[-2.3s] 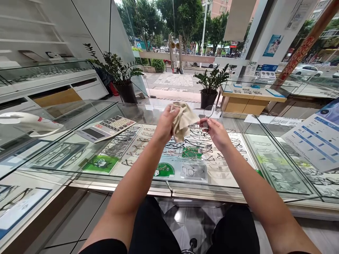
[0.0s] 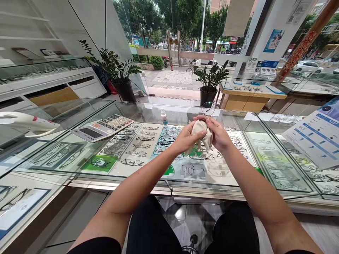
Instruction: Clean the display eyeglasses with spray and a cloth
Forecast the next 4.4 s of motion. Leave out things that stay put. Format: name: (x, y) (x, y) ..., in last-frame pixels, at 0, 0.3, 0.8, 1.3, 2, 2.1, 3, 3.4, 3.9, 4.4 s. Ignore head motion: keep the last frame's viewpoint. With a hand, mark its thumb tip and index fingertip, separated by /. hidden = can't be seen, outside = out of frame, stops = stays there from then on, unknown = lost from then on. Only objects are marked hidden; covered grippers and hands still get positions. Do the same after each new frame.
thin dark-framed eyeglasses: (206, 116) (206, 116) (204, 118) (203, 119) (205, 118) (204, 118) (197, 123) (196, 125) (196, 125) (199, 127)
beige cleaning cloth: (201, 133) (202, 133) (199, 136) (199, 137) (199, 137) (199, 138) (191, 128) (194, 128) (194, 131) (195, 132)
left hand: (208, 131)/(207, 125) (208, 132)/(206, 129) (208, 129)/(203, 131) (203, 123)/(200, 133) (205, 126)/(202, 127) (202, 123)/(200, 130) (184, 109)/(189, 124) (192, 116)/(193, 130) (201, 127)/(198, 124) (196, 121)/(196, 127)
right hand: (205, 118)/(198, 119) (205, 118)/(198, 119) (204, 121)/(194, 121) (205, 121)/(195, 122) (202, 121)/(197, 122) (202, 122)/(197, 122) (201, 124)/(199, 130) (196, 128)/(196, 135) (198, 128)/(196, 134) (199, 128)/(198, 135)

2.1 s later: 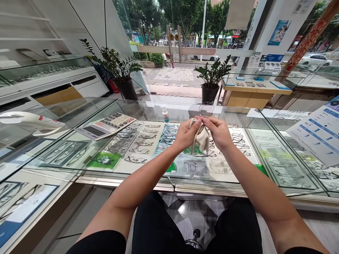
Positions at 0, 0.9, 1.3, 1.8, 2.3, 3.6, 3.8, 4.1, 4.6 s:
thin dark-framed eyeglasses: (206, 115) (198, 120) (197, 122) (197, 122) (200, 124) (199, 123) (209, 115) stops
beige cleaning cloth: (200, 135) (193, 124) (195, 125) (195, 128) (196, 129) (195, 127) (188, 118) (153, 110) (138, 132)
left hand: (203, 120)/(202, 127) (184, 106)/(190, 121) (193, 112)/(194, 127) (202, 124)/(199, 121) (197, 118)/(197, 124) (189, 110)/(190, 121) (175, 99)/(181, 111) (136, 92)/(147, 95) (156, 114)/(152, 114)
right hand: (203, 119)/(198, 119) (202, 121)/(200, 127) (197, 125)/(197, 132) (199, 125)/(198, 131) (200, 125)/(199, 132) (201, 123)/(197, 129) (211, 115)/(207, 120) (214, 112)/(210, 116) (214, 113)/(210, 116)

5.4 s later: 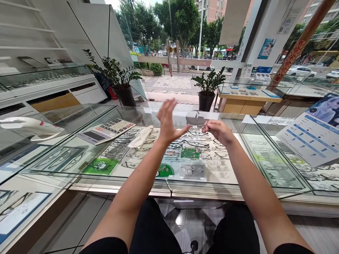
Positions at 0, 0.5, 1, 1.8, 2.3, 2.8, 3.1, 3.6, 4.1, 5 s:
thin dark-framed eyeglasses: (198, 122) (197, 129) (197, 128) (206, 70) (206, 73) (206, 74) (206, 75) (206, 76) (206, 77) (207, 74)
left hand: (189, 124)/(176, 102) (201, 135)/(198, 121) (201, 135)/(196, 120) (201, 85)/(179, 57) (202, 86)/(184, 61) (200, 84)/(187, 68) (199, 83)/(186, 71) (200, 84)/(187, 72) (201, 85)/(188, 71) (198, 83)/(185, 72)
right hand: (206, 125)/(206, 131) (204, 130)/(205, 137) (212, 122)/(207, 131) (221, 94)/(233, 59) (218, 88)/(226, 63) (217, 88)/(226, 73) (220, 86)/(225, 72) (220, 88)/(222, 73) (221, 89)/(222, 75) (221, 84)/(224, 69)

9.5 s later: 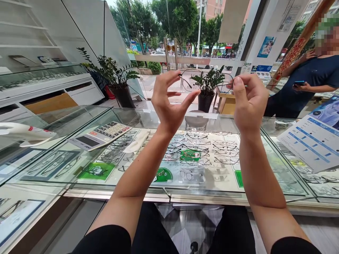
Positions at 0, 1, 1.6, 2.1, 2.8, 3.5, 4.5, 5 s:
thin dark-framed eyeglasses: (206, 80) (195, 121) (206, 140) (231, 246) outside outside outside outside
left hand: (197, 93)/(178, 71) (194, 129)/(180, 113) (203, 145)/(189, 132) outside/(195, 239) outside outside outside outside
right hand: (236, 80)/(229, 81) (219, 119)/(213, 117) (235, 134)/(227, 133) (283, 242)/(265, 229) outside outside outside outside

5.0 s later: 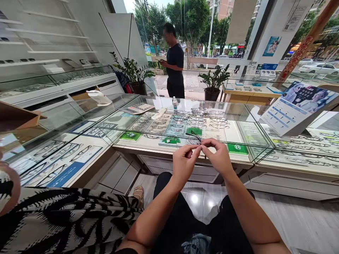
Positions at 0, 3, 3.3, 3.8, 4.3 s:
thin dark-framed eyeglasses: (198, 141) (221, 99) (224, 100) (221, 95) (242, 69)
left hand: (201, 147)/(201, 148) (224, 99)/(220, 101) (225, 97)/(224, 98) (220, 91)/(220, 92) (229, 78)/(220, 59)
right hand: (201, 145)/(201, 147) (201, 174)/(204, 174) (225, 120)/(224, 120) (230, 101)/(227, 100) (251, 69)/(252, 68)

